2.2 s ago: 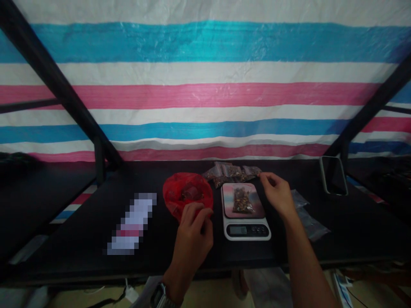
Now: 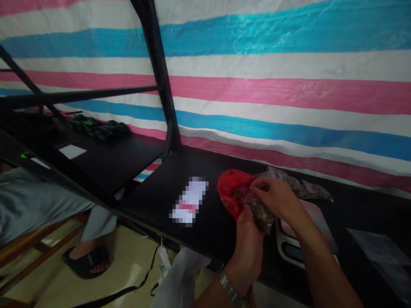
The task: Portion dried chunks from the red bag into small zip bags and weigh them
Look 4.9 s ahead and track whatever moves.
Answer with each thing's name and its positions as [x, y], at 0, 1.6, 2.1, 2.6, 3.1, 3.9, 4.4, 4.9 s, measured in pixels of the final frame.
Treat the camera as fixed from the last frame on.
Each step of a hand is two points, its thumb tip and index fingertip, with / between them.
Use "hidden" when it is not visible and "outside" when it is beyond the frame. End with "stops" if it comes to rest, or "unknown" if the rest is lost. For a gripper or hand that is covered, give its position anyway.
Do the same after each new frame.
small zip bag of dried chunks: [260, 212] [305, 218] [305, 218] [305, 218] [282, 211] [253, 205] [234, 202] [228, 199]
left hand: [250, 202]/[257, 196] outside unknown
right hand: [252, 188]/[249, 191] [343, 201]/[332, 199] [325, 201]/[316, 202] [316, 204]/[314, 206] [295, 200]/[292, 188] [255, 190]/[256, 182] [235, 191]/[236, 183] [235, 188]/[237, 174]

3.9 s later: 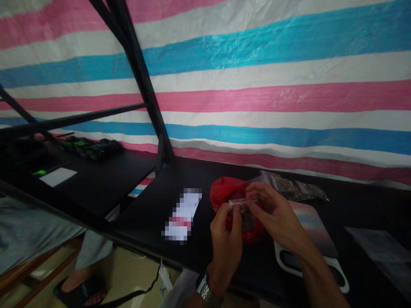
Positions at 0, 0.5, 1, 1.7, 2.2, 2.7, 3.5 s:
small zip bag of dried chunks: [244, 216] [224, 215] [217, 213] [253, 215] [280, 219] [313, 208] [335, 194]
left hand: [237, 206]/[243, 212] [223, 207]/[228, 208] [212, 202]/[216, 204] [245, 207]/[248, 208] [271, 209]/[274, 210] [269, 214]/[283, 204] [243, 235]/[258, 229]
right hand: [245, 199]/[246, 191] [225, 202]/[225, 194] [224, 199]/[226, 184] [255, 207]/[255, 192] [277, 207]/[280, 198] [319, 192]/[323, 190] unknown

